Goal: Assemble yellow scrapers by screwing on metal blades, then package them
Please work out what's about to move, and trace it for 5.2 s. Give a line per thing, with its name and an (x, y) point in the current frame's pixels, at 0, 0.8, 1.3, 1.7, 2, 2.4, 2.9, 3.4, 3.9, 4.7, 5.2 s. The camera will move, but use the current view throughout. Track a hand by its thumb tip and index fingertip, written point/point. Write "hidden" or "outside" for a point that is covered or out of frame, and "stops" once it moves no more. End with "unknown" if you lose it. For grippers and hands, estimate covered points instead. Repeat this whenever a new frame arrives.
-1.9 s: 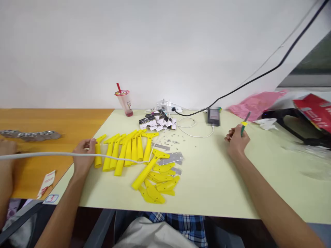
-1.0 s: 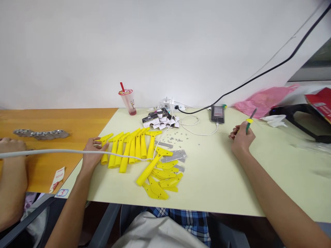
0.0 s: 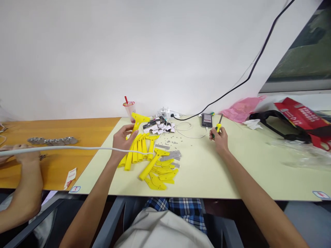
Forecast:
green and yellow screwdriver: (219, 126) (174, 143) (175, 145) (183, 136) (185, 134) (190, 132) (183, 131) (174, 128) (193, 121) (177, 128) (178, 129)
yellow scraper handle: (136, 127) (124, 158) (150, 136) (154, 143) (156, 147) (157, 150) (149, 146) (151, 149) (175, 139) (166, 155) (166, 156)
metal blade: (170, 156) (170, 156) (167, 157) (167, 145) (171, 137) (180, 135) (168, 134) (157, 131) (176, 120) (164, 134) (163, 137)
left hand: (139, 130)/(136, 126) (134, 152)/(132, 149) (158, 129)/(158, 128) (161, 135)/(161, 136) (165, 139)/(165, 136) (165, 139)/(165, 142) (159, 137)/(154, 141) (160, 137)/(160, 144) (163, 136)/(171, 144) (168, 141)/(170, 141) (167, 140)/(170, 142)
right hand: (213, 126)/(215, 131) (169, 157)/(171, 151) (171, 156)/(173, 152) (173, 146)/(184, 143) (174, 138)/(185, 140) (179, 133)/(188, 137) (171, 135)/(181, 137) (160, 133)/(171, 135) (179, 122)/(189, 126) (166, 137)/(176, 136) (165, 134)/(177, 136)

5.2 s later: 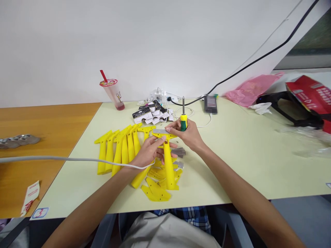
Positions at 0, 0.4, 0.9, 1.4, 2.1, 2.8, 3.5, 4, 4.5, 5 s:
green and yellow screwdriver: (184, 119) (183, 122) (169, 155) (185, 136) (198, 124) (191, 128) (186, 132) stops
yellow scraper handle: (168, 158) (163, 156) (150, 141) (150, 140) (168, 162) (168, 162) (167, 165) stops
metal blade: (162, 132) (160, 131) (138, 120) (138, 120) (168, 136) (165, 134) (162, 136) (160, 138) (159, 139) hidden
yellow cover plate: hidden hidden (170, 164) (168, 145) (182, 130) (168, 135) (166, 139) stops
left hand: (168, 136)/(171, 137) (158, 130)/(167, 135) (134, 120)/(145, 120) (134, 121)/(144, 120) (164, 135)/(172, 139) (166, 136)/(173, 142) (172, 145)/(174, 148) (172, 141)/(178, 144) (174, 143)/(178, 146) (176, 145)/(179, 150)
right hand: (165, 128)/(181, 129) (168, 125)/(180, 129) (165, 172)/(166, 161) (171, 143)/(177, 145) (183, 128)/(194, 128) (173, 134)/(188, 137) (169, 142)/(184, 140) (172, 139)/(186, 141) (171, 140)/(186, 140) (171, 146)/(186, 140)

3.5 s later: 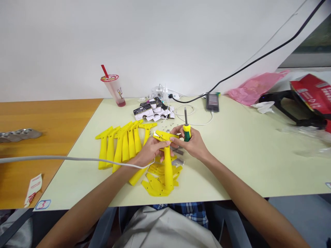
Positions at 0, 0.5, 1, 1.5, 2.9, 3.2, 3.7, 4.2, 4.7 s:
green and yellow screwdriver: (187, 129) (189, 129) (188, 128) (188, 127) (190, 125) (190, 125) (192, 126) (190, 126) (196, 123)
metal blade: (162, 133) (161, 134) (159, 135) hidden (171, 137) (168, 137) (169, 136) (172, 137) (168, 132)
yellow cover plate: (167, 136) (165, 138) (165, 138) (165, 137) (170, 139) (171, 140) (172, 141) (173, 142) (168, 136)
left hand: (173, 142)/(175, 145) (173, 137)/(179, 141) (175, 140)/(178, 143) (176, 141)/(179, 147) (178, 142)/(179, 148) (180, 144)/(181, 150) (181, 144)/(181, 149) (179, 146)/(181, 152) (175, 139)/(179, 145)
right hand: (170, 138)/(185, 137) (173, 135)/(187, 138) (172, 136)/(187, 137) (172, 142)/(187, 137) (174, 134)/(188, 134) (174, 135)/(188, 134) (174, 137)/(189, 135) (174, 137)/(189, 136) (181, 130)/(191, 132)

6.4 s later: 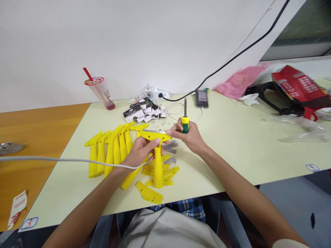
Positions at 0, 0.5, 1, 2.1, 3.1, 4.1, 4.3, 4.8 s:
green and yellow screwdriver: (185, 121) (177, 115) (172, 120) (175, 121) (171, 121) stops
yellow scraper handle: (158, 158) (153, 152) (144, 144) (150, 149) (151, 156) stops
metal blade: (156, 132) (146, 123) hidden (139, 125) (144, 129) stops
yellow cover plate: (156, 136) (146, 128) (135, 124) (141, 129) (145, 133) stops
left hand: (162, 138)/(168, 144) (153, 130)/(158, 133) (138, 124)/(142, 125) (149, 129)/(149, 131) (151, 133)/(154, 137) (153, 133)/(153, 139) (152, 133)/(153, 140) (151, 132)/(155, 138)
right hand: (167, 133)/(182, 130) (164, 124)/(174, 125) (171, 122)/(172, 121) (173, 119)/(179, 116) stops

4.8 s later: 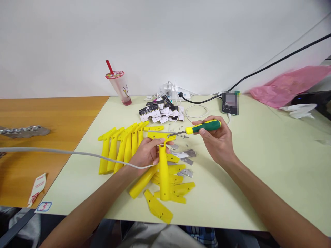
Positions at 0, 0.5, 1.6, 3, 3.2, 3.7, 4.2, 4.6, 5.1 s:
green and yellow screwdriver: (193, 130) (194, 130) (194, 130) (201, 130) (200, 130) (189, 134) (187, 136) stops
yellow scraper handle: (163, 166) (163, 166) (157, 165) (165, 160) (169, 164) (175, 174) stops
metal blade: (160, 132) (160, 132) hidden (158, 131) (162, 132) (164, 136) (166, 139) (167, 139) hidden
yellow cover plate: (161, 136) (161, 136) (156, 138) (159, 135) (162, 136) (167, 143) (168, 143) stops
left hand: (168, 138)/(172, 144) (168, 138)/(171, 145) (166, 137)/(167, 146) (166, 137)/(168, 139) (168, 140)/(171, 139) (175, 146)/(178, 152) (173, 149)/(179, 151) (164, 140)/(179, 141) (166, 140)/(179, 144)
right hand: (198, 129)/(205, 122) (198, 130)/(205, 122) (202, 127)/(205, 122) (208, 124)/(217, 117) (208, 124)/(216, 119) (197, 132)/(204, 127) (195, 134)/(200, 128) (194, 134)/(199, 128) (193, 132)/(197, 128)

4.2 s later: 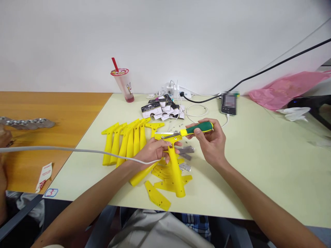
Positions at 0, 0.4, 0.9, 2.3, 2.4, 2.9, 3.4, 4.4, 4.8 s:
green and yellow screwdriver: (187, 132) (187, 131) (186, 132) (196, 143) (196, 143) (197, 142) (197, 140) (202, 138) (208, 136)
yellow scraper handle: (174, 165) (174, 165) (174, 166) (182, 165) (182, 165) (181, 164) (181, 164) (182, 156) (184, 144)
metal blade: (168, 134) (167, 134) hidden (174, 136) (174, 136) (173, 133) (173, 133) (180, 125) hidden
yellow cover plate: (169, 138) (170, 139) (171, 139) (174, 140) (174, 140) (173, 138) (173, 138) (179, 131) (188, 121)
left hand: (174, 143)/(179, 145) (166, 134)/(179, 137) (167, 135)/(179, 140) (175, 140)/(176, 142) (175, 141)/(177, 142) (172, 139)/(169, 133) (173, 139)/(171, 134) (174, 137)/(171, 129) (155, 202)/(157, 205)
right hand: (195, 129)/(200, 124) (194, 129)/(198, 124) (193, 128)/(197, 125) (177, 140)/(190, 142) (178, 140)/(188, 140) (182, 138)/(182, 133) (181, 139)/(181, 133) (188, 131)/(188, 127) (198, 124)/(199, 120)

